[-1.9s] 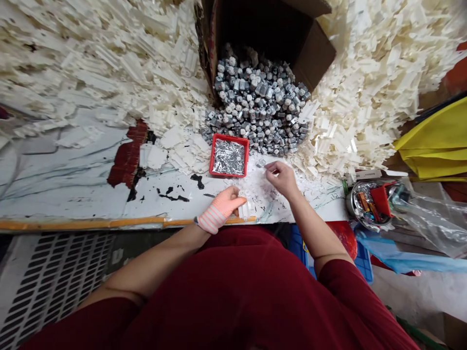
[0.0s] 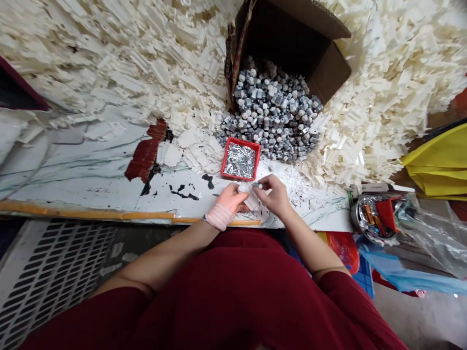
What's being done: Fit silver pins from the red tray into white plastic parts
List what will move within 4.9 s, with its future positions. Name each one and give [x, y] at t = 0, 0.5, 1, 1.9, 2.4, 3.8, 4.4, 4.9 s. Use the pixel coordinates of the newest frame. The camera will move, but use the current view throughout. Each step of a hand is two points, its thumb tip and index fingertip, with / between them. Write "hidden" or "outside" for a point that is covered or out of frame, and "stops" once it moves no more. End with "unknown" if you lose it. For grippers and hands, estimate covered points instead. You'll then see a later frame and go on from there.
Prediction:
white plastic part: hidden hidden hidden hidden hidden hidden [193, 183] [237, 191]
small grey roller: [257, 187] [253, 199] [256, 203] hidden hidden hidden hidden hidden
white plastic cover piece: hidden hidden [315, 186] [256, 208] [254, 199] hidden hidden hidden
left hand: [251, 194]/[245, 189] [255, 196]/[247, 192] [258, 198]/[251, 194] [255, 204]/[251, 192] [255, 201]/[252, 193] [172, 156]/[157, 156] [195, 170]/[191, 175] [241, 186]/[237, 183]
right hand: [256, 184]/[258, 181] [296, 185]/[294, 184] [311, 182]/[313, 180] [256, 205]/[261, 207] [254, 200]/[259, 204] [243, 164]/[243, 162] [240, 161]/[241, 162] [243, 177]/[248, 173]

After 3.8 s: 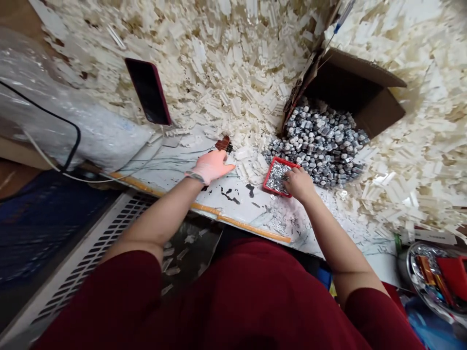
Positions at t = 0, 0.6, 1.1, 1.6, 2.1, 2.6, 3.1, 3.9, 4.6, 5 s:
white plastic part: hidden [244, 189] [277, 204] [278, 206] [277, 222] [281, 226] [285, 225] [282, 229] [282, 227] [285, 230]
left hand: [232, 166]/[223, 164] [248, 179]/[243, 182] [283, 200]/[278, 197] [284, 201]/[279, 199] [283, 217]/[276, 214] [289, 220]/[282, 217] [292, 220]/[287, 215] [288, 224]/[281, 220] [290, 222]/[283, 219] [291, 224]/[285, 221]
right hand: [283, 181]/[283, 180] [283, 178]/[283, 179] [286, 192]/[290, 190] [287, 194]/[292, 193] [285, 213]/[285, 212] [321, 236]/[315, 232] [311, 220]/[309, 220] [291, 221]/[290, 225] [301, 227]/[300, 229] [295, 221]/[295, 223]

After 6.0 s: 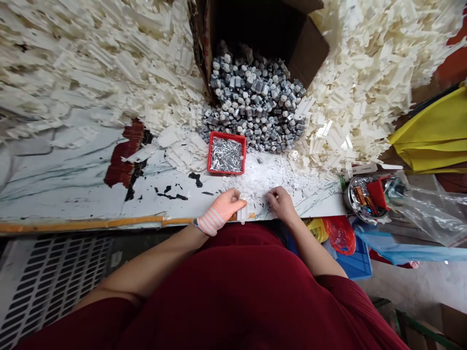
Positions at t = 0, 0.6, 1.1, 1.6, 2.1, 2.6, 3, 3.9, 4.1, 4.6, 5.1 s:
white plastic part: [242, 210] [244, 210] [244, 207] [237, 201] [237, 190] [240, 193] [238, 195] [241, 205] [239, 206] [240, 202] [240, 189]
small grey roller: hidden hidden hidden [259, 154] [244, 184] [245, 187] [246, 193] [248, 205] [247, 207] [248, 202] hidden
white plastic cover piece: hidden hidden hidden hidden hidden [304, 105] [304, 105] [304, 105] [304, 105] [307, 104] [258, 173]
left hand: [247, 202]/[240, 201] [249, 203]/[242, 201] [244, 202]/[240, 201] [241, 196]/[235, 194] [241, 184]/[235, 181] [241, 185]/[233, 181] [242, 188]/[239, 185] [245, 200]/[243, 195] [245, 200]/[240, 195] [244, 196]/[240, 193] [242, 182]/[236, 180]
right hand: [268, 193]/[267, 195] [266, 195]/[265, 197] [248, 194]/[250, 197] [257, 160]/[253, 152] [249, 188]/[246, 180] [247, 186]/[245, 189] [273, 164]/[273, 165] [247, 187]/[248, 182] [293, 159]/[291, 162] [310, 102]/[308, 103] [262, 166]/[258, 161]

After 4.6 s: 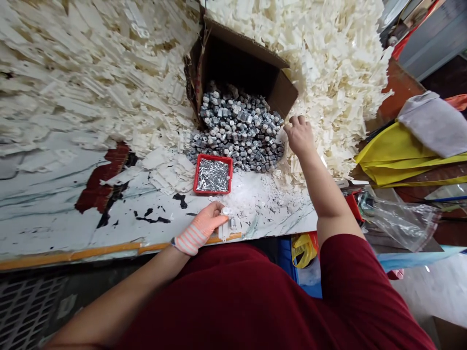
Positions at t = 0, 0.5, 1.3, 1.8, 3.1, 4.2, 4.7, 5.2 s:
white plastic part: [225, 223] [225, 209] [218, 209] [214, 213] [209, 210] hidden hidden hidden
white plastic part: [123, 176] [123, 176] [123, 176] [123, 176] [123, 176] [119, 172] [204, 198] [208, 197]
white plastic cover piece: [283, 133] [242, 194] [224, 214] [217, 215] [216, 219] hidden hidden hidden
left hand: [229, 217]/[226, 214] [227, 202]/[221, 200] [223, 207]/[215, 205] [223, 213]/[218, 202] [210, 214]/[212, 202] [131, 181]/[121, 175] [203, 191]/[206, 188] [210, 192]/[207, 191]
right hand: [286, 131]/[285, 131] [246, 187]/[243, 182] [222, 216]/[221, 204] [225, 210]/[222, 207] [205, 228]/[215, 214] [220, 176]/[218, 175] [215, 174]/[216, 173] [211, 182]/[216, 174]

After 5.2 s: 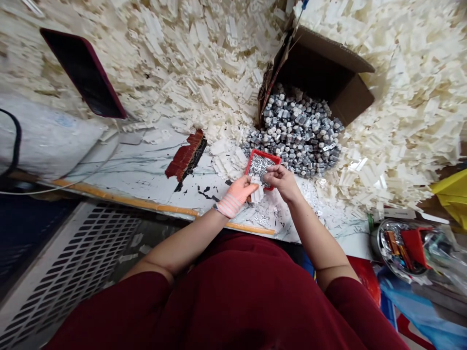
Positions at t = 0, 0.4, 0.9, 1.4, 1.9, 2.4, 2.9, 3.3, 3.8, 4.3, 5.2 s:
white plastic part: [256, 190] [257, 195] [254, 194] [256, 195] [256, 200] [249, 203] [247, 202] [245, 197] [252, 203] [255, 209] [265, 215]
left hand: [260, 185]/[257, 184] [261, 189]/[256, 188] [258, 188]/[254, 186] [259, 188]/[254, 186] [259, 195]/[253, 192] [253, 199]/[248, 197] [248, 197]/[244, 196] [248, 193]/[243, 191] [256, 200]/[251, 197] [259, 204]/[256, 201] [271, 210]/[266, 207]
right hand: [264, 177]/[268, 170] [262, 182]/[263, 178] [269, 171]/[267, 168] [259, 182]/[262, 176] [260, 190]/[261, 188] [265, 194]/[263, 196] [267, 172]/[265, 171] [263, 174]/[264, 174] [256, 191]/[258, 190] [307, 202]/[306, 202] [285, 214]/[283, 214]

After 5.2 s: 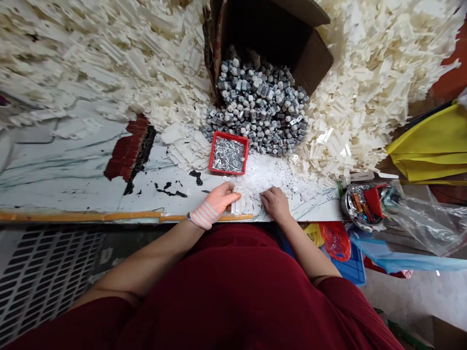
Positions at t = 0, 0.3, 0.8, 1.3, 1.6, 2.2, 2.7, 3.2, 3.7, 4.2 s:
white plastic part: [236, 201] [240, 203] [245, 205] [245, 206] [244, 204] [246, 210] [246, 211] [248, 210] [243, 205] [239, 210]
left hand: [242, 195]/[237, 192] [246, 198]/[241, 196] [248, 198]/[243, 196] [248, 198]/[241, 197] [247, 199]/[242, 196] [249, 203]/[242, 201] [250, 205]/[243, 201] [253, 203]/[247, 201] [249, 198]/[247, 195] [244, 203]/[240, 198]
right hand: [261, 196]/[260, 196] [263, 197]/[264, 198] [252, 195]/[254, 197] [256, 195]/[254, 196] [272, 200]/[271, 201] [252, 195]/[253, 197] [254, 196]/[253, 199] [285, 188]/[286, 189] [247, 193]/[248, 196] [267, 162]/[265, 160]

